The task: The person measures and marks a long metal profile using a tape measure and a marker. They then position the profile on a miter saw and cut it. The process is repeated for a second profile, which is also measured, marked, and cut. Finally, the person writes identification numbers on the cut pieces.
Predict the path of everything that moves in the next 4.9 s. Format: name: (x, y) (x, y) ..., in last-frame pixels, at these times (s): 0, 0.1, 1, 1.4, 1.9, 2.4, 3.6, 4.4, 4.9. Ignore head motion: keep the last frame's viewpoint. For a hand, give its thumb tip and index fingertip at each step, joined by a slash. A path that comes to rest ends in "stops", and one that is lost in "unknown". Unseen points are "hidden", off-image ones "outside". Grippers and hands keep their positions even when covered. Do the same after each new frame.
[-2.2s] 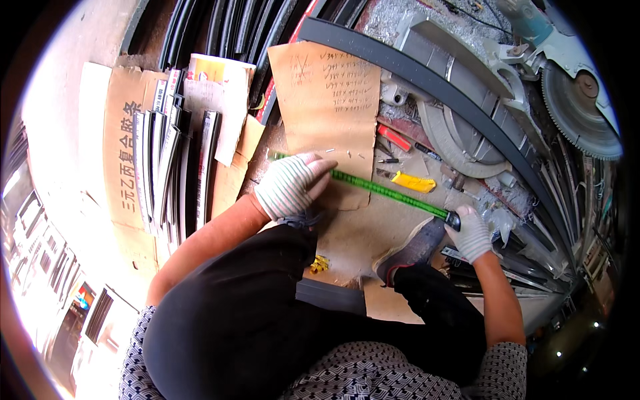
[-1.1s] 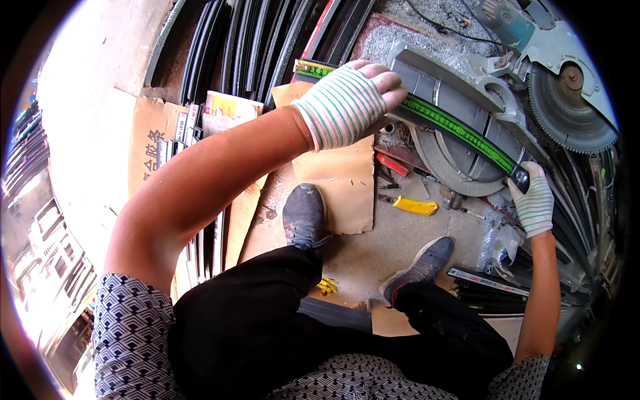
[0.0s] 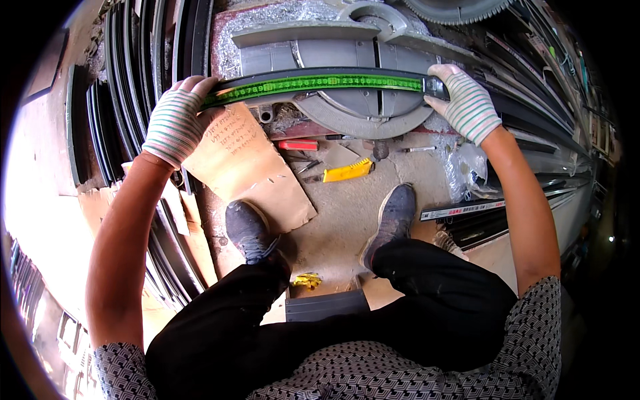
green tape measure with black case: (335, 83) (335, 87) (341, 83) (332, 83) (327, 82) (339, 83) (312, 87) stops
long dark gray metal profile: (370, 73) (372, 77) (377, 74) (367, 73) (358, 71) (372, 73) (386, 75) stops
left hand: (215, 111)/(217, 81) (214, 113)/(216, 84) (208, 112)/(212, 84) (212, 112)/(211, 84) (215, 110)/(213, 84) (218, 112)/(216, 77) (370, 125)/(372, 78) stops

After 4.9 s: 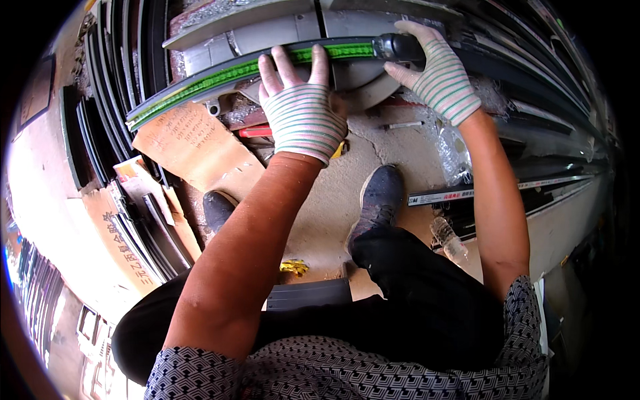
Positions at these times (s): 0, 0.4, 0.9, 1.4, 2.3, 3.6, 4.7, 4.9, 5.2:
white marker pen: (402, 125) (402, 125) (401, 130) (399, 105) (382, 46) (333, 22) (332, 21) (330, 18) (372, 32)
left hand: (329, 97)/(319, 45) (329, 98)/(318, 46) (329, 99)/(318, 48) (333, 100)/(317, 48) (338, 104)/(320, 47) stops
right hand: (390, 60)/(402, 27) (408, 115)/(412, 122) (395, 124)/(396, 132) (404, 101)/(404, 105) (376, 56)/(378, 52) (328, 43)/(330, 27) (327, 41)/(331, 27) (324, 30)/(326, 20) (363, 41)/(364, 34)

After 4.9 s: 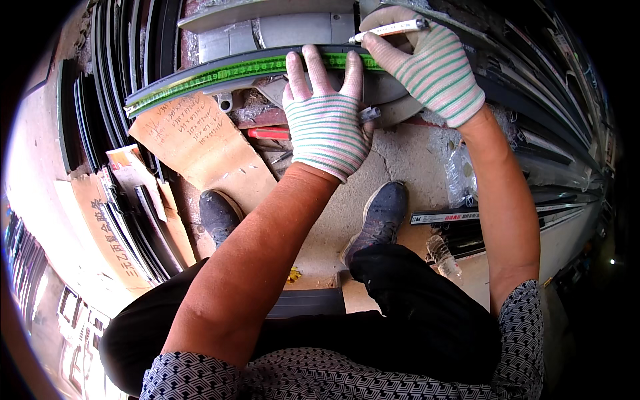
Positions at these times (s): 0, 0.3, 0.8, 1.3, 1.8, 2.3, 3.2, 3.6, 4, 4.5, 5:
green tape measure with black case: (278, 64) (278, 64) (279, 64) (278, 65) (277, 64) (272, 65) (300, 177) (297, 192) (293, 181) stops
long dark gray metal profile: (340, 49) (340, 49) (340, 49) (340, 49) (340, 49) (340, 49) (371, 59) stops
white marker pen: (390, 30) (440, 60) (435, 103) (405, 103) (416, 150) (409, 150) stops
left hand: (362, 116)/(355, 52) (361, 117)/(355, 54) (360, 116)/(350, 53) (357, 117)/(352, 55) (359, 110)/(353, 53) (349, 109)/(349, 52) (212, 81)/(200, 36) (187, 95)/(184, 59) (185, 92)/(188, 58) (186, 97)/(189, 66) (185, 98)/(187, 65)
right hand: (366, 37)/(368, 27) (410, 59)/(409, 51) (413, 107)/(411, 96) (385, 105)/(380, 108) (409, 145)/(406, 150) (444, 99)/(472, 74) (391, 179)/(395, 150) (379, 190)/(379, 166) (456, 125)/(460, 119) (497, 103)/(497, 73) (495, 104)/(496, 79)

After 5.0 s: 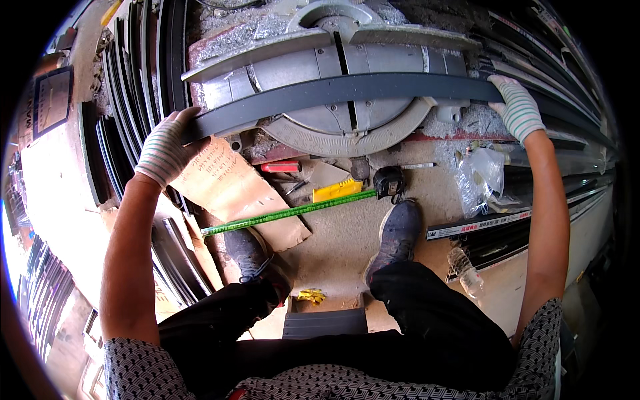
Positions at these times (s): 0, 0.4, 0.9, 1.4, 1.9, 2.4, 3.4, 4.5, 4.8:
long dark gray metal profile: (365, 86) (361, 83) (362, 62) (364, 55) stops
left hand: (200, 140)/(198, 110) (197, 142)/(185, 116) (200, 118)/(191, 94) (200, 112)/(192, 89) (202, 101)/(197, 87) (201, 105)/(196, 91) (202, 100)/(198, 92) stops
right hand: (495, 103)/(491, 77) (496, 100)/(492, 74) (502, 87)/(498, 60) (500, 83)/(497, 57) (501, 83)/(497, 56) (498, 85)/(495, 57) (468, 70)/(469, 33) stops

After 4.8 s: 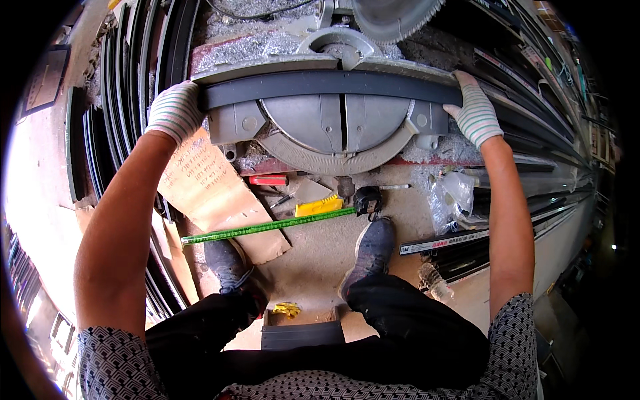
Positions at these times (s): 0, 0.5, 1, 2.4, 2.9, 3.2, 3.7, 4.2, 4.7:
long dark gray metal profile: (358, 82) (353, 83) (358, 83) (361, 83) (344, 84) (305, 83) stops
miter saw with teal handle: (385, 20) (385, 20) (385, 20) hidden (451, 10) (413, 93) (403, 113) (395, 112) (393, 117)

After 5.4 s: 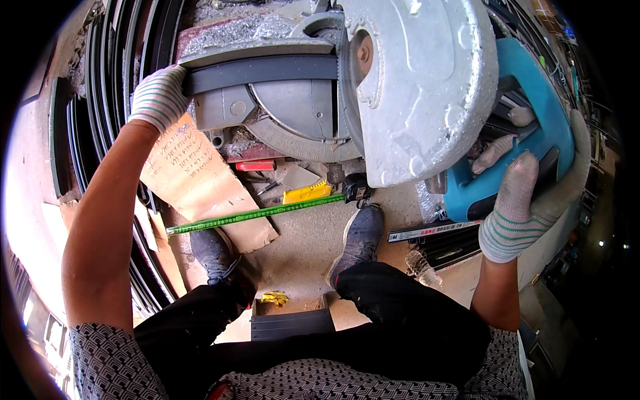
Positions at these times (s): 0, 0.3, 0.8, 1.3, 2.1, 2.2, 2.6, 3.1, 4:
long dark gray metal profile: (295, 67) (294, 67) (294, 67) (294, 67) (290, 69) (292, 68) (244, 75) (206, 79) (207, 75)
miter saw with teal handle: (436, 92) (435, 91) (442, 90) (436, 92) (432, 97) (434, 98) (474, 92) (488, 100) (469, 103)
left hand: (185, 89)/(185, 72) (184, 90)/(184, 72) (185, 90)/(186, 72) (184, 89)/(186, 71) (186, 89)/(182, 78) (186, 86)/(184, 77) (177, 93)/(178, 76) stops
right hand: (523, 164)/(563, 108) (521, 154)/(569, 108) (531, 154)/(572, 100) (529, 160)/(563, 101) (524, 158)/(564, 107) (528, 160)/(566, 109) (494, 149)/(562, 111) (474, 153)/(542, 117) (456, 162)/(522, 129)

